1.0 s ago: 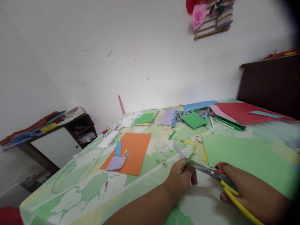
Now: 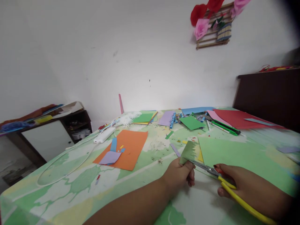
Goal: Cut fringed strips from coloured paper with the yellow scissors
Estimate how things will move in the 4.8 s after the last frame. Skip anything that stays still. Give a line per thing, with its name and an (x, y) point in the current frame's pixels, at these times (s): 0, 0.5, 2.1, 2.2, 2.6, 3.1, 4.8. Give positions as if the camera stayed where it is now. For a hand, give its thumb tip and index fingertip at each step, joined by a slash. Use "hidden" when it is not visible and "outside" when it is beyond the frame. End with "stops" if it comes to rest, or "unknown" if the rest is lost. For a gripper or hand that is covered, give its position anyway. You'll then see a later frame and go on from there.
small fringed green paper piece: (188, 153) (188, 153) (190, 152) (189, 152) (191, 158) (191, 155) (193, 159)
left hand: (197, 159)/(192, 169) (198, 160)/(191, 168) (200, 162)/(194, 167) (198, 161)/(194, 167) (198, 165)/(191, 174) (194, 167)/(191, 172) (199, 166)/(194, 173)
right hand: (219, 190)/(214, 179) (219, 190)/(211, 170) (222, 185)/(216, 170) (221, 184)/(215, 168) (217, 187)/(211, 168) (217, 187)/(212, 166) unknown

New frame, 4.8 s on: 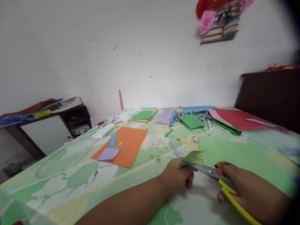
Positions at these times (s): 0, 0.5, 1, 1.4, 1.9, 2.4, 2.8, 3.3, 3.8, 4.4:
small fringed green paper piece: (192, 158) (192, 157) (192, 159) (190, 164) (191, 162) (188, 155) (190, 157) (190, 158) (192, 158) (191, 152)
left hand: (198, 166)/(192, 173) (194, 167)/(190, 172) (193, 172)/(197, 174) (192, 169)/(196, 180) (197, 164)/(194, 182) (199, 162)/(192, 169) (188, 168)/(194, 176) (193, 165)/(194, 179) (204, 166)/(195, 176) (199, 169)/(194, 177)

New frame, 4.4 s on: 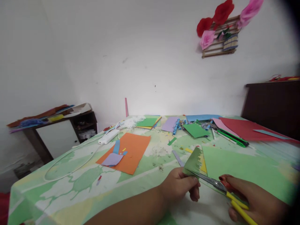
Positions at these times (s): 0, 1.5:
left hand: (201, 181)/(197, 189) (195, 180)/(192, 191)

